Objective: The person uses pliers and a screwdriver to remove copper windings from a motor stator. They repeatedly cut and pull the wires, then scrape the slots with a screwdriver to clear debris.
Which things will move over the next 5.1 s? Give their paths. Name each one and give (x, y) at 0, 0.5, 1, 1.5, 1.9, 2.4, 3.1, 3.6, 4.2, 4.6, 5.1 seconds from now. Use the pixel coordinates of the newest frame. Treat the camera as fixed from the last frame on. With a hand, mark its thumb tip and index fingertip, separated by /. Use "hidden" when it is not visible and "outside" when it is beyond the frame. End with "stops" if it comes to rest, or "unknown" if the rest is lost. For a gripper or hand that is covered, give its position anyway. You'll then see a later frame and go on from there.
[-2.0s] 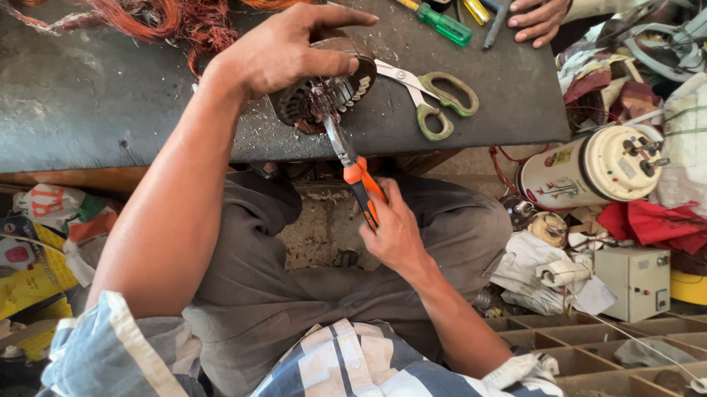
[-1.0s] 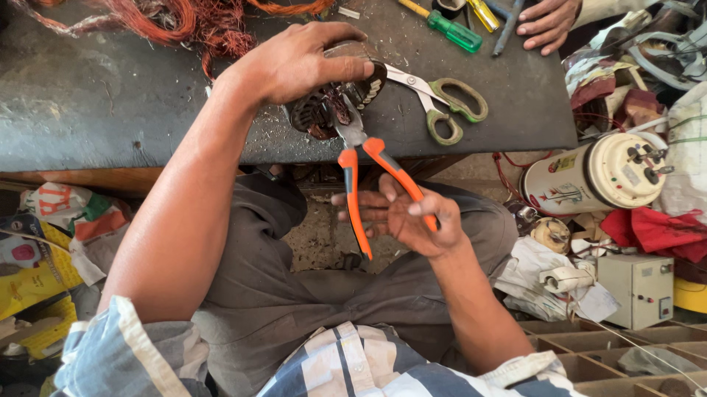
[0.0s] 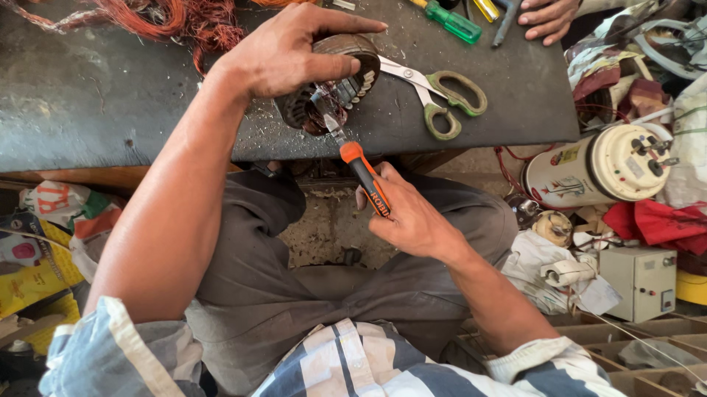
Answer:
orange-handled pliers: (352, 156) (357, 160) (353, 166) (339, 174) (342, 181) (401, 184) (363, 127) (367, 148) (363, 149) (360, 165) (360, 167)
tangled bunch of copper winding wire: (328, 108) (326, 110) (322, 114) (325, 112) (328, 118) (330, 122) (324, 123) (330, 124) (324, 126) stops
left hand: (351, 74)/(378, 23) (353, 88)/(387, 38) (348, 87)/(382, 39) (347, 81)/(385, 34) (345, 83)/(365, 50) (352, 75)/(333, 30) (356, 83)/(358, 13) unknown
right hand: (379, 221)/(367, 202) (410, 219)/(379, 202) (379, 234)/(366, 212) (347, 221)/(339, 204) (356, 252)/(339, 225) (465, 251)/(425, 233) (420, 164)/(369, 154) (401, 218)/(388, 170) (415, 204)/(387, 187) (381, 228)/(369, 202) (398, 230)/(378, 209)

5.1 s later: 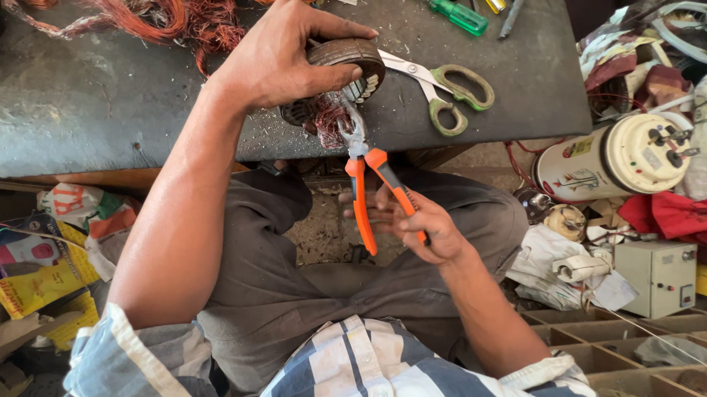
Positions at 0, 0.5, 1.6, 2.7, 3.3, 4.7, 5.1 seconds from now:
orange-handled pliers: (366, 164) (362, 172) (373, 225) (401, 199) (366, 138) (369, 142) (363, 132)
tangled bunch of copper winding wire: (328, 121) (330, 126) (323, 155) (329, 146) (329, 149) (336, 153) (333, 156)
left hand: (354, 74)/(369, 29) (352, 70)/(364, 25) (343, 85)/(350, 38) (369, 47)/(362, 63) (380, 54)/(358, 24) (378, 65)/(369, 30) (377, 76)/(370, 32)
right hand: (404, 227)/(384, 207) (373, 222)/(364, 198) (405, 276)/(391, 263) (439, 265)/(429, 255) (429, 186)/(402, 183) (421, 195)/(387, 176) (413, 180)/(383, 168)

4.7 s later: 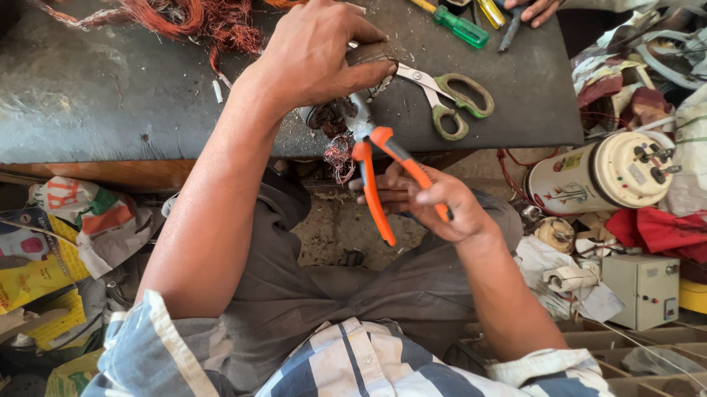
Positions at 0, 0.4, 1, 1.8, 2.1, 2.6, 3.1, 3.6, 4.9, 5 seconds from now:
round metal motor stator: (348, 86) (348, 86) (348, 88) (346, 84) (339, 82) (328, 78) (332, 84) (334, 86) (353, 98) (350, 95)
orange-handled pliers: (372, 144) (367, 135) (372, 153) (369, 150) (367, 159) (358, 163) (352, 206) (358, 223) (375, 184) (375, 189)
tangled bunch of copper winding wire: (339, 154) (336, 157) (338, 156) (334, 154) (332, 154) (322, 148) (324, 153) (323, 157) stops
left hand: (384, 71)/(376, 38) (383, 82)/(377, 40) (376, 82)/(379, 38) (370, 80)/(381, 35) (362, 76)/(367, 35) (356, 64)/(356, 23) (354, 78)/(363, 35) (356, 80)/(366, 40) (373, 112)/(391, 64) (373, 103)/(386, 55)
right hand: (421, 198)/(388, 178) (414, 183)/(385, 170) (384, 216)/(388, 176) (403, 207)/(390, 189) (382, 221)/(375, 199) (362, 209)/(368, 176) (359, 271)/(347, 238) (388, 288)/(368, 258) (401, 251)/(386, 230) (394, 260)/(380, 236)

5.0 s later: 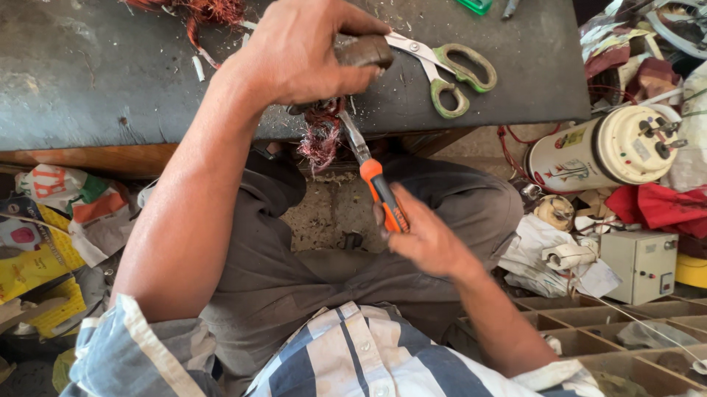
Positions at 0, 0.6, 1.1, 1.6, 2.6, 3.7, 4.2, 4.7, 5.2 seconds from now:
round metal motor stator: (342, 71) (334, 67) (326, 62) (328, 64) (339, 77) (338, 77) (322, 75) (318, 79) (313, 90)
orange-handled pliers: (371, 171) (372, 192) (460, 27) (456, 16) stops
tangled bunch of copper winding wire: (320, 141) (319, 140) (316, 137) (315, 140) (324, 153) (329, 157) (350, 157) (340, 144) (321, 187)
left hand: (367, 78)/(380, 25) (357, 64)/(369, 13) (347, 58)/(360, 10) (348, 62)/(366, 14) (358, 76)/(376, 22) (357, 79)/outside (326, 72)/outside (321, 80)/(307, 15) (323, 94)/(288, 29)
right hand: (392, 244)/(377, 219) (404, 257)/(385, 230) (460, 85)/(473, 47) (347, 127)/(336, 101) (351, 149)/(347, 146) (325, 166)/(343, 142) (353, 165)/(354, 148) (326, 154)/(343, 130) (321, 166)/(326, 171)

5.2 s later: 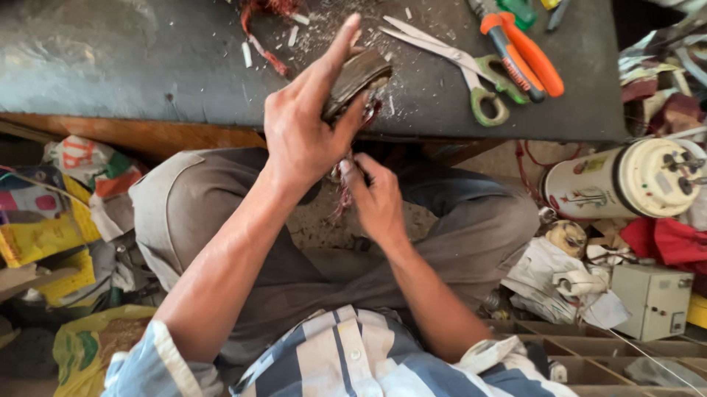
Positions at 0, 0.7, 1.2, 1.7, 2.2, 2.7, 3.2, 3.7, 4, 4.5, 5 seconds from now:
round metal motor stator: (356, 86) (345, 91) (356, 100) (347, 83) (351, 60) (333, 28) (339, 31) (337, 30) (336, 31) (332, 25) (338, 29)
tangled bunch of copper winding wire: (344, 185) (349, 173) (343, 167) (345, 150) (337, 135) (334, 127) (329, 133) (335, 136) (337, 137) (349, 134) (352, 135)
green-handled scissors: (471, 67) (471, 67) (471, 67) (471, 67) (471, 67) (471, 67) (471, 67) (466, 64) stops
left hand: (363, 92)/(343, 23) (347, 90)/(335, 20) (359, 107)/(359, 37) (352, 81)/(341, 19) (370, 31)/outside (349, 7)/outside (351, 16)/outside (343, 20)/outside (340, 31)/outside (318, 32)/outside (329, 41)/outside
right hand: (346, 164)/(350, 170) (352, 162)/(345, 162) (367, 133)/(341, 147) (357, 132)/(345, 134) (351, 134)/(344, 135) (368, 177)/(362, 168) outside (469, 79)/(478, 64) (433, 106)/(436, 95) (447, 93)/(445, 85) (446, 96)/(446, 87)

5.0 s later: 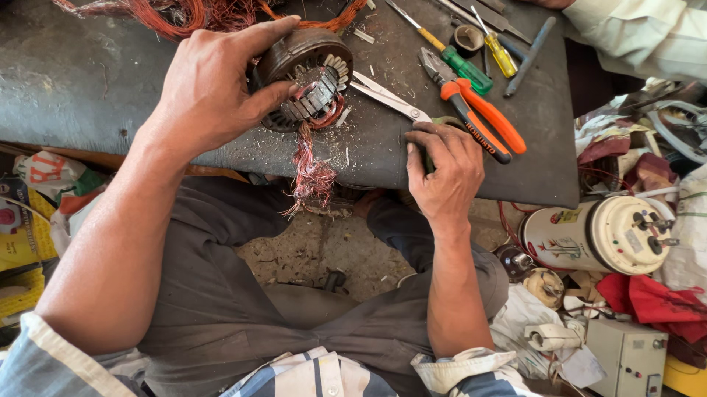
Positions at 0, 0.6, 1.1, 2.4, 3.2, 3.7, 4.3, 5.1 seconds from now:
round metal motor stator: (303, 79) (304, 79) (304, 80) (311, 86) (307, 79) (304, 78) (306, 75) (344, 61)
tangled bunch of copper winding wire: (312, 179) (311, 178) (312, 178) (313, 180) (313, 176) (316, 176) (324, 162) (386, 106)
left hand: (294, 89)/(293, 12) (296, 92)/(291, 20) (292, 91)/(297, 18) (301, 96)/(296, 26) (303, 96)/(295, 16) (302, 83)/(293, 2) (304, 81)/(296, 0) (362, 73)/outside
right hand: (412, 146)/(411, 138) (412, 146)/(412, 137) (414, 146)/(418, 129) (413, 146)/(413, 132) (413, 146)/(413, 133) (413, 145)/(416, 130) (323, 178)/(313, 155) (417, 108)/(396, 98)

